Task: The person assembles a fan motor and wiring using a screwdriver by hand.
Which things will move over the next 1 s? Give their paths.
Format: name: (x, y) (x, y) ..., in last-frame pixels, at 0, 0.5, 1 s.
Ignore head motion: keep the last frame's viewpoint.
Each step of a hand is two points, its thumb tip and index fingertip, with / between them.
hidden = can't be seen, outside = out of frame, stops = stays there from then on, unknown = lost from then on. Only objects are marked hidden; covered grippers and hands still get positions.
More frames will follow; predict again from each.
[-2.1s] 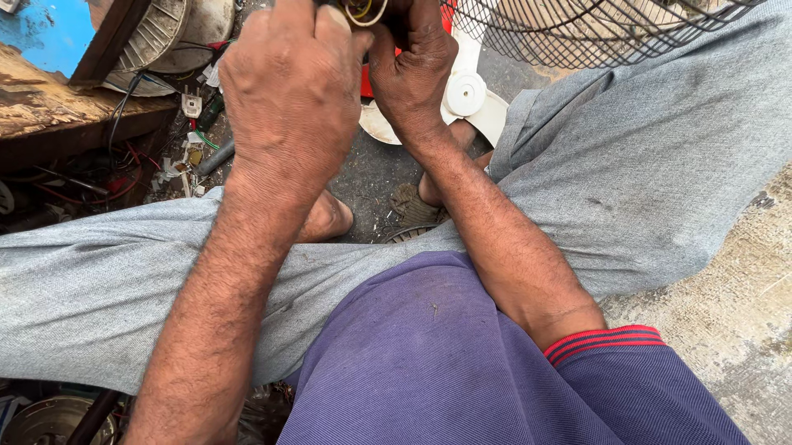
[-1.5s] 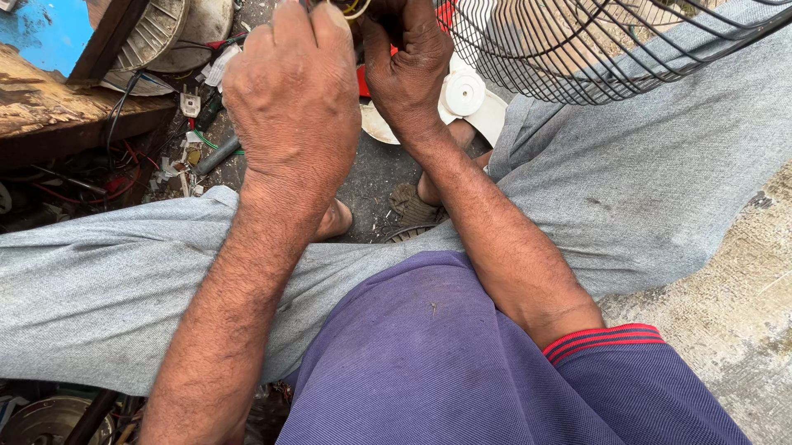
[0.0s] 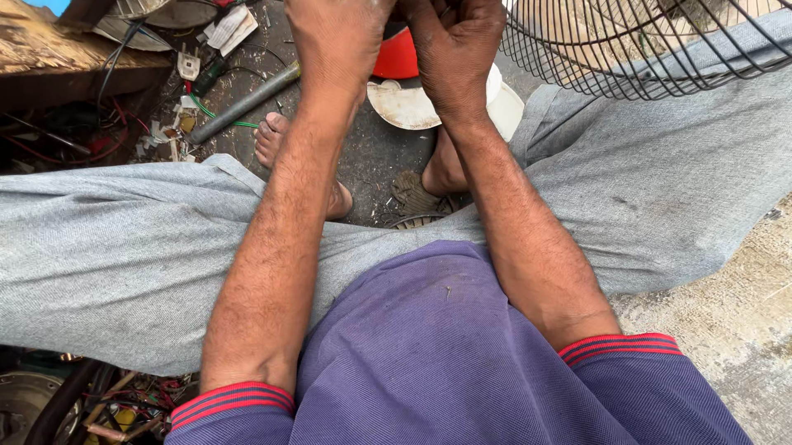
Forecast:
right hand: outside/(416, 3) outside/(429, 12) outside/(425, 18)

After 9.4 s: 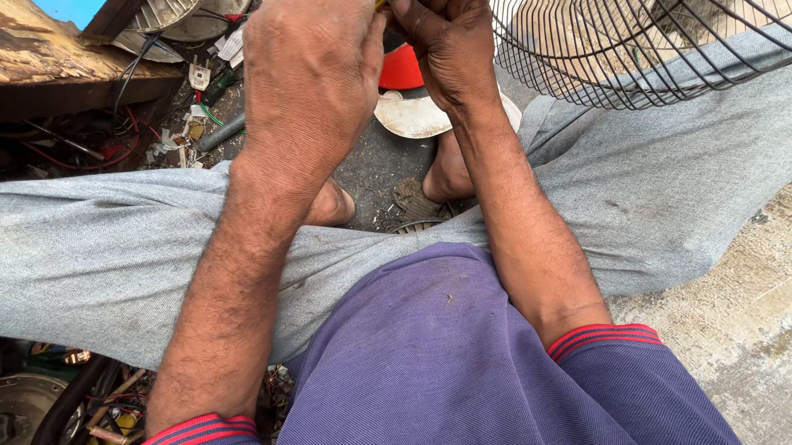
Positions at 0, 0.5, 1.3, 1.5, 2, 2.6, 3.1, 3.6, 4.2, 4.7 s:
yellow-handled screwdriver: (380, 4) (390, 1) (386, 1) (387, 2) (386, 5) (384, 8) (362, 17) (278, 140) (377, 140) (365, 20)
thin fan motor wires: hidden hidden hidden hidden hidden (407, 0) outside outside hidden hidden
left hand: (372, 17)/(368, 12) (371, 17)/(367, 12) (377, 19)/(368, 14) (379, 21)/(365, 17) (375, 20)/(368, 17) (371, 24)/(367, 16) (338, 48)/(333, 32) (293, 147)/(261, 135) (374, 191)/(341, 161) outside
right hand: (403, 0)/(409, 3) (405, 4)/(412, 3) (403, 1)/(409, 1) (404, 3)/(410, 0) (400, 3)/(407, 3) (399, 5)/outside outside (406, 6)/outside (394, 92)/(384, 93) outside

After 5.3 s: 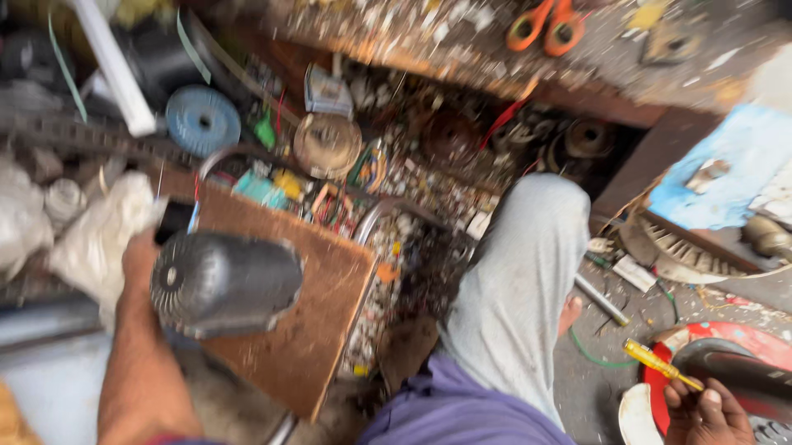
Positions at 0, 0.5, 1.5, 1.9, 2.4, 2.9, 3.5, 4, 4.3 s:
yellow-handled screwdriver: (665, 367) (661, 377) (677, 421) (690, 430) hidden hidden hidden hidden hidden
black smartphone: (174, 220) (83, 185) (467, 254) (457, 256) (454, 251) (443, 246) (438, 247) (437, 250) (438, 258)
left hand: (181, 233)/(162, 221) (104, 170)/(114, 179) (478, 273)/(449, 242) (467, 272)/(441, 250) (466, 267)/(438, 249) (457, 262)/(427, 245) (455, 261)/(422, 244) (450, 262)/(418, 247) (434, 275)/(410, 240)
right hand: (714, 389)/(708, 383) (709, 402)/(699, 394) (712, 444)/(711, 434) (710, 438)/(708, 432) (694, 433)/(693, 428) (673, 408)/(674, 407) (668, 404)/(672, 407) (663, 396)/(672, 399) (661, 395)/(673, 397)

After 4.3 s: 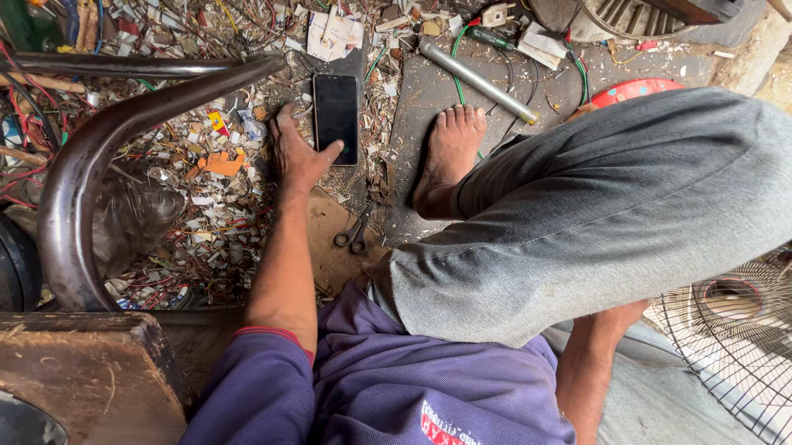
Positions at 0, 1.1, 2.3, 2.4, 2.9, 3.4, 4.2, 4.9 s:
yellow-handled screwdriver: hidden hidden (548, 248) (558, 263) hidden hidden (557, 398) (667, 226)
black smartphone: (335, 119) (335, 101) hidden hidden hidden hidden hidden hidden
thin fan motor wires: (755, 268) (755, 268) (755, 268) (755, 268) (755, 268) (755, 268) (755, 268) (679, 239)
left hand: (338, 145)/(287, 104) (361, 135)/(303, 99) (599, 291)/(629, 198) (626, 306)/(646, 217) (670, 306)/(672, 241) (700, 321)/(688, 272) (601, 246)/(597, 239) (640, 245)/(636, 232)
right hand: (606, 249)/(618, 242) (609, 262)/(609, 257) (589, 266)/(587, 256) (605, 280)/(603, 268) outside outside (657, 377)/(644, 357) (673, 265)/(670, 250)

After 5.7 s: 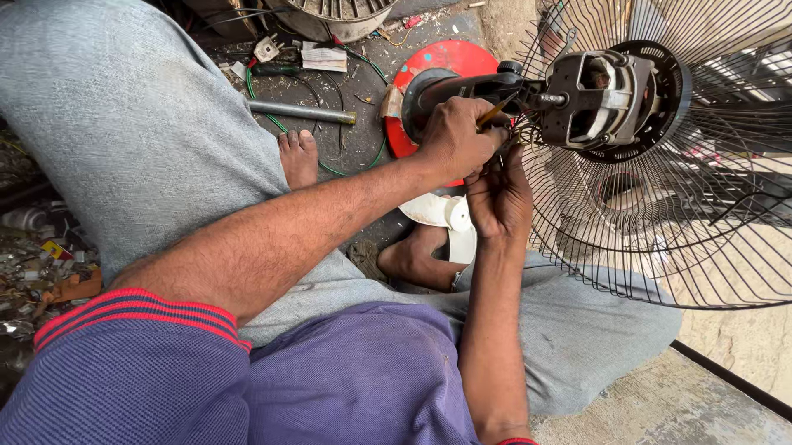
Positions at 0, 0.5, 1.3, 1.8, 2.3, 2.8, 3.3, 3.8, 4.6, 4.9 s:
right hand: (522, 150)/(507, 134) (513, 151)/(502, 140) (500, 153)/(500, 134) (494, 152)/(501, 132) (495, 150)/(501, 132) (497, 148)/(500, 134) (494, 149)/(499, 136) (493, 149)/(501, 134) (512, 171)/(512, 159) (510, 174)/(513, 157)

